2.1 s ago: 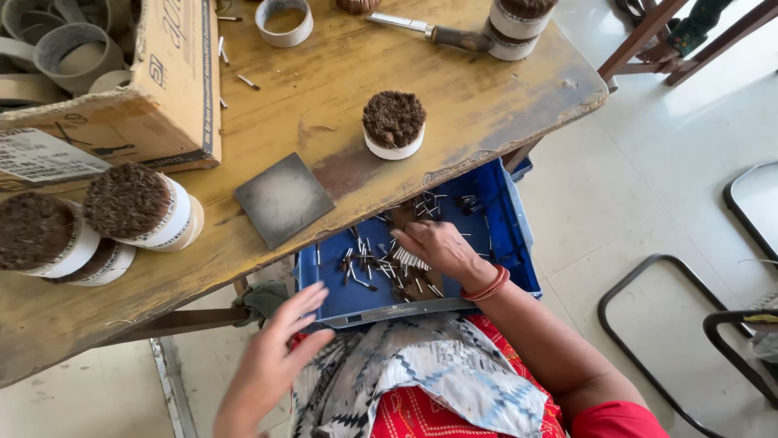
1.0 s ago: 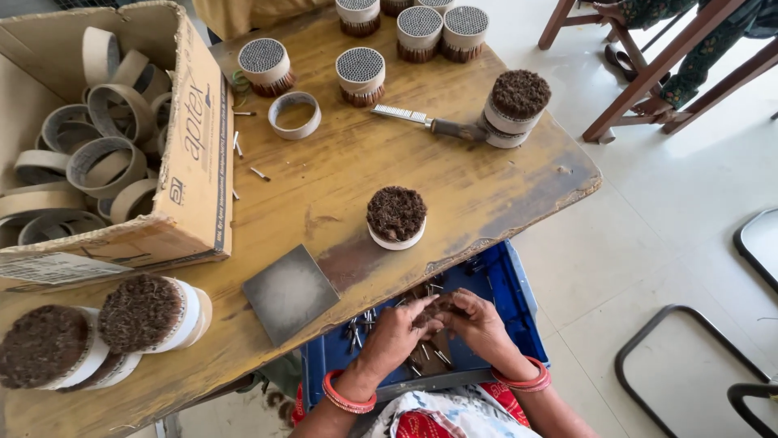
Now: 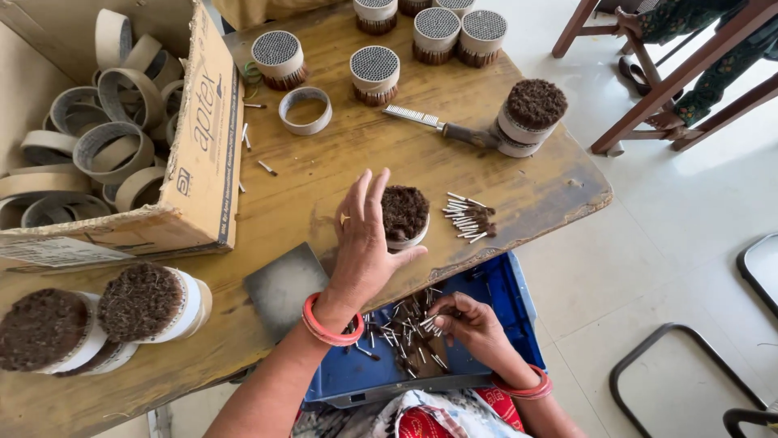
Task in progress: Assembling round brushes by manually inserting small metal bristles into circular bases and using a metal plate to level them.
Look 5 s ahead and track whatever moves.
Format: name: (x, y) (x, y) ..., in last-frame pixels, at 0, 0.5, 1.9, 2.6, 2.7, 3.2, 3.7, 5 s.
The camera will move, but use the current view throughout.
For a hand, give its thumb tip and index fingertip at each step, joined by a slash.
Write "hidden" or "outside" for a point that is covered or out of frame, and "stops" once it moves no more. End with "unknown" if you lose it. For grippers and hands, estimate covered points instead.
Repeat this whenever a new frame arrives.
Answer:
round brush with brown bristles in a white ring: (405, 217) (400, 215) (403, 212) (389, 225) (396, 222) (387, 205) (385, 231) (392, 216)
left hand: (428, 255)/(389, 175) (409, 252)/(397, 167) (423, 249)/(386, 157) (419, 251)/(371, 163) (419, 254)/(373, 162) (410, 243)/(352, 158) (412, 260)/(366, 161) (404, 192)/(403, 191)
right hand: (436, 320)/(434, 316) (406, 239)/(399, 229) (396, 246)/(413, 167) (371, 289)/(382, 193) (380, 267)/(402, 166) (375, 282)/(375, 197) (373, 279)/(385, 189) (477, 242)/(466, 227)

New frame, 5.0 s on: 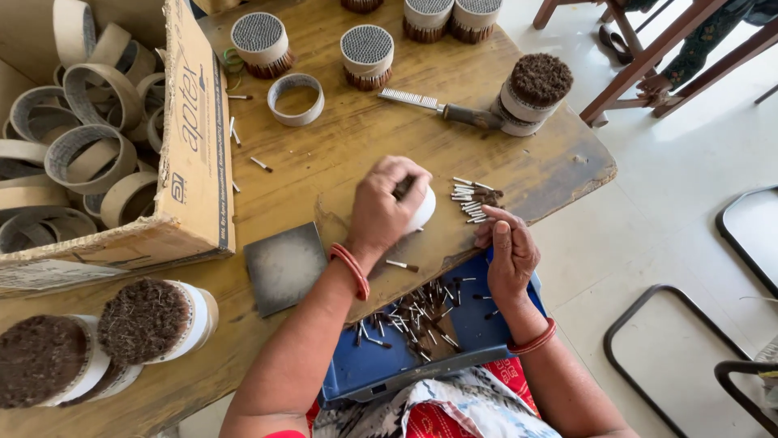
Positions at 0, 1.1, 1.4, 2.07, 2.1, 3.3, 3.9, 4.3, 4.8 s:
round brush with brown bristles in a white ring: (413, 203) (398, 205) (399, 207) (396, 206) (394, 205) hidden (413, 194) stops
bunch of metal-tipped bristle tufts: (477, 200) (477, 200) (477, 200) (477, 200) (477, 200) (477, 200) (493, 210) (484, 205) (485, 208)
left hand: (424, 177)/(423, 176) (373, 168)/(391, 171) (373, 169)/(393, 172) (375, 168)/(391, 170) (373, 168)/(390, 170) (450, 189)/(445, 181) (476, 164)/(464, 136) (449, 156)/(450, 133) (459, 157)/(462, 136)
right hand: (503, 224)/(489, 210) (429, 243)/(426, 222) (416, 247)/(410, 226) (440, 241)/(445, 228) (446, 240)/(452, 227) (520, 229)/(521, 204) (571, 184)/(534, 156) (516, 206)/(532, 161) (540, 170)/(505, 153)

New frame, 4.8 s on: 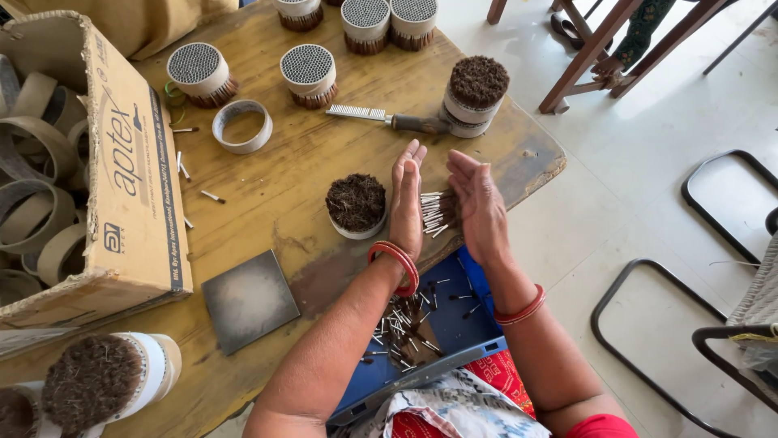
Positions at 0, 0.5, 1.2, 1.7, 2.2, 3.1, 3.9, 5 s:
round brush with brown bristles in a white ring: (356, 206) (356, 206) (356, 206) (356, 206) (370, 204) (389, 209) (386, 205) (381, 211)
bunch of metal-tipped bristle tufts: (439, 211) (434, 209) (437, 214) (435, 234) (425, 233) (399, 228) hidden hidden
left hand: (404, 163)/(411, 140) (402, 168)/(413, 146) (448, 223)/(444, 207) (432, 243)/(437, 228) (391, 237)/(332, 160) (404, 249)/(376, 156) (413, 242)/(345, 145) (412, 239)/(342, 150)
right hand: (488, 167)/(454, 153) (438, 223)/(434, 193) (451, 224)/(446, 207) (444, 231)/(436, 218) (434, 242)/(416, 240) (412, 246)/(391, 236) (397, 204)/(393, 153) (392, 258)/(385, 167)

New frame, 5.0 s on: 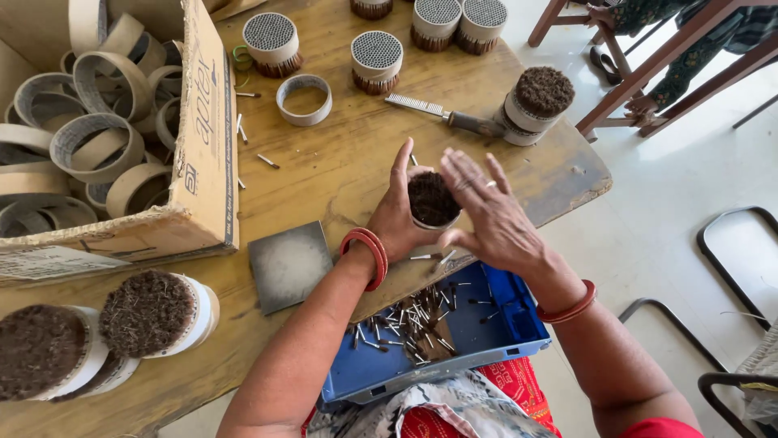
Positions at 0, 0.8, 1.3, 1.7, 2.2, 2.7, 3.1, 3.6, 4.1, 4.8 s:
round brush with brown bristles in a white ring: (432, 201) (425, 212) (422, 208) (422, 214) (438, 203) (435, 202) (421, 201) (435, 200) (426, 192) (428, 203)
right hand: (440, 246)/(446, 159) (420, 267)/(428, 179) (413, 255)/(420, 163) (414, 268)/(413, 180) (430, 251)/(445, 149) (427, 242)/(471, 145) (418, 253)/(422, 163) (475, 207)/(515, 115) (443, 209)/(465, 136) (484, 193)/(475, 139)

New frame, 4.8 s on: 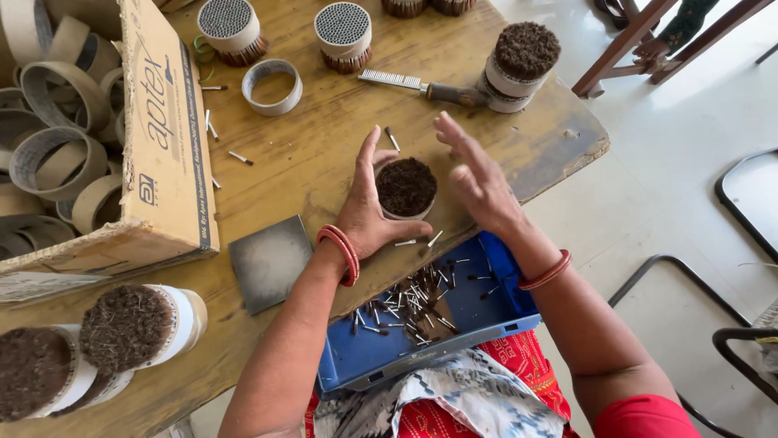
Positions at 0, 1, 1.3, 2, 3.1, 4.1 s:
round brush with brown bristles in a white ring: (405, 189) (364, 187) (329, 173) (436, 193) (407, 212) (407, 212)
left hand: (429, 227)/(366, 125) (329, 148)/(354, 147) (286, 141)/(310, 136) (454, 202)/(446, 173) (325, 284)/(276, 249) (374, 288)/(363, 276)
right hand: (458, 175)/(447, 114) (456, 153)/(452, 131) (400, 153)/(403, 128) (431, 302)/(422, 275) (404, 315)/(377, 296) (476, 285)/(458, 260)

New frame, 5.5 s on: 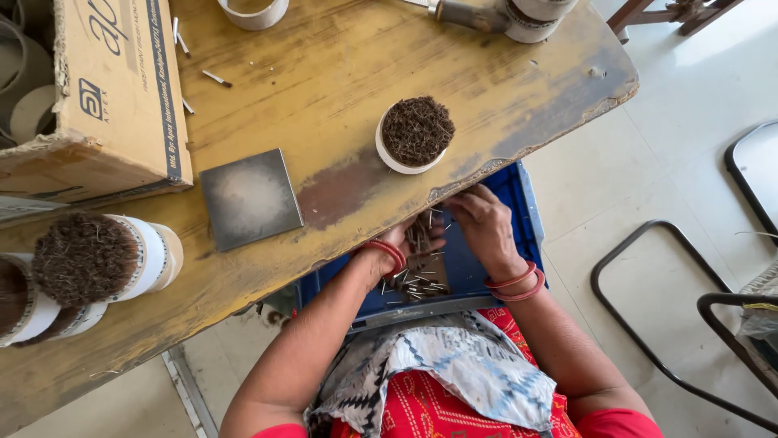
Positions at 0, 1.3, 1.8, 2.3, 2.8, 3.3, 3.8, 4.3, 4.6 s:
handful of loose metal-tipped bristle tufts: (424, 229) (424, 250) (425, 244) (423, 239) (430, 240) (428, 243) (426, 243) (416, 236) (418, 237)
left hand: (417, 207)/(432, 211) (433, 231)/(435, 219) (441, 240)/(442, 225) (431, 232)/(433, 214) (437, 229)/(439, 223) (437, 229)/(439, 212) (431, 220)/(438, 211) (409, 213)/(420, 203) (404, 212)/(418, 206)
right hand: (448, 207)/(442, 197) (438, 236)/(425, 227) (422, 258)/(418, 213) (437, 238)/(422, 226) (436, 225)/(435, 206) (440, 220)/(437, 207) (429, 235)/(425, 223) (436, 237)/(423, 222) (421, 257)/(408, 248)

